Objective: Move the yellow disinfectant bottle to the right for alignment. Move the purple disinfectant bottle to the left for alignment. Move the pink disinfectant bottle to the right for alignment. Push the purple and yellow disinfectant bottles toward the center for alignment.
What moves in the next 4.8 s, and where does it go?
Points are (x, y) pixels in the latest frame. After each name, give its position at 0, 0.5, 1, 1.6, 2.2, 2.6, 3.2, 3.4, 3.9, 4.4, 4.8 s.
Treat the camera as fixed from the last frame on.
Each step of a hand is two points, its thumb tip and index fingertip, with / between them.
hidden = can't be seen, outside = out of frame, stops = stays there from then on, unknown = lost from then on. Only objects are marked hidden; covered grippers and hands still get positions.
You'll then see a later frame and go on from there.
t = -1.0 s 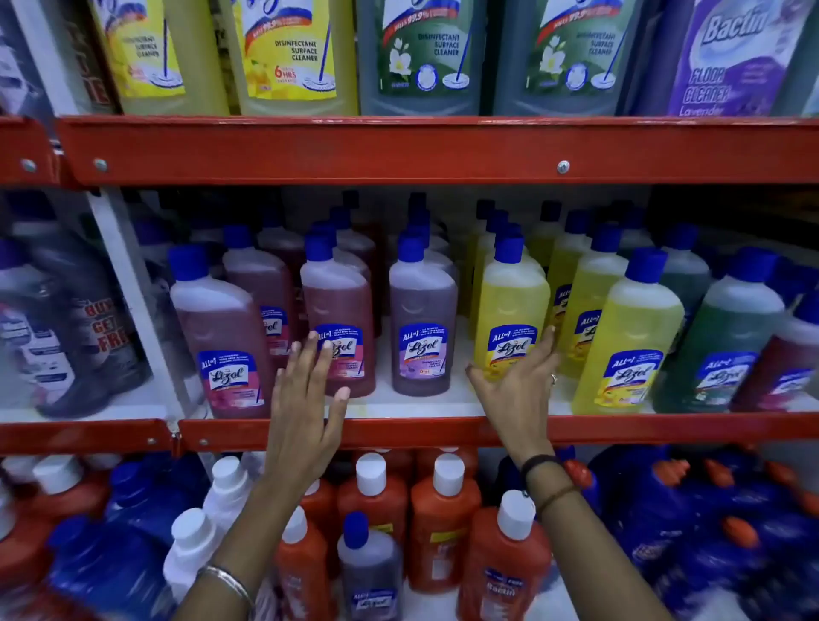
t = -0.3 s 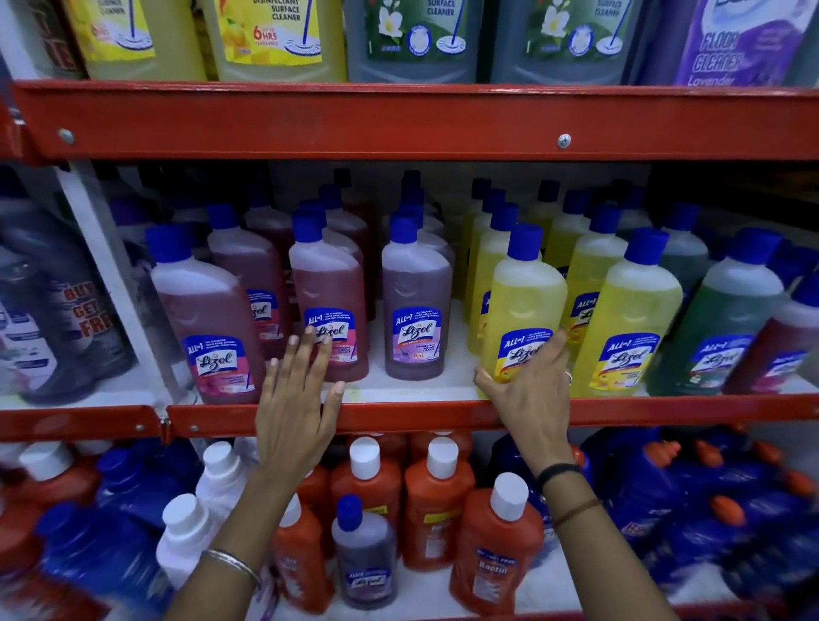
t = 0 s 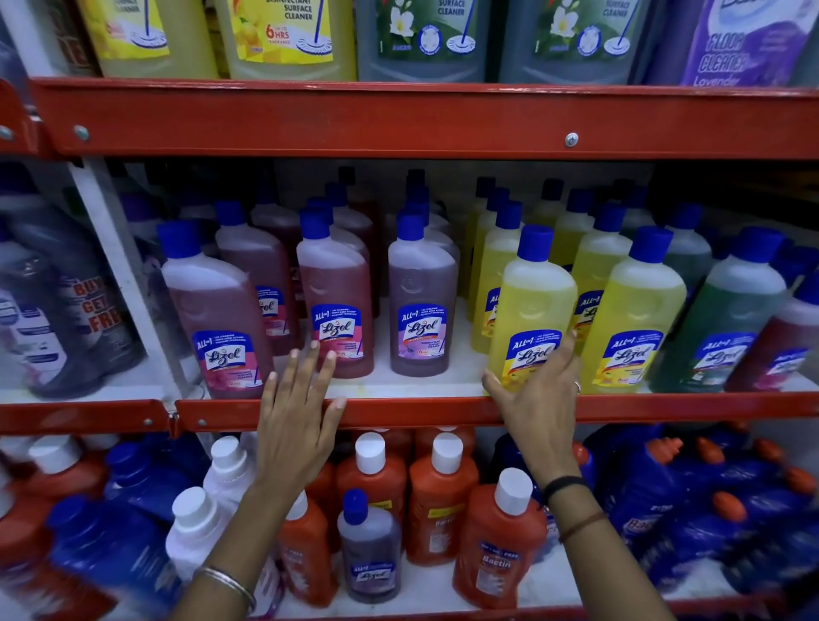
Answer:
purple Lizol disinfectant bottle: (421, 301) (421, 301) (431, 304) (429, 317) stops
pink Lizol disinfectant bottle: (335, 301) (335, 301) (335, 301) (335, 301) (341, 297) (338, 314) (325, 317) stops
left hand: (339, 396)/(329, 353) (330, 407)/(322, 365) (330, 412)/(314, 366) (315, 431)/(296, 380) (299, 447)/(274, 390) (297, 447)/(274, 390) (296, 377)/(288, 340) (297, 381)/(291, 338) (321, 388)/(318, 350) (391, 371)/(398, 341) (400, 372)/(400, 342)
right hand: (485, 371)/(571, 331) (379, 343)/(460, 306) (388, 357)/(465, 320) (361, 368)/(429, 333) (300, 344)/(384, 304) (297, 370)/(379, 321) (318, 375)/(350, 343) (325, 373)/(345, 342) (426, 379)/(439, 346) (480, 357)/(456, 341) (490, 363)/(465, 342)

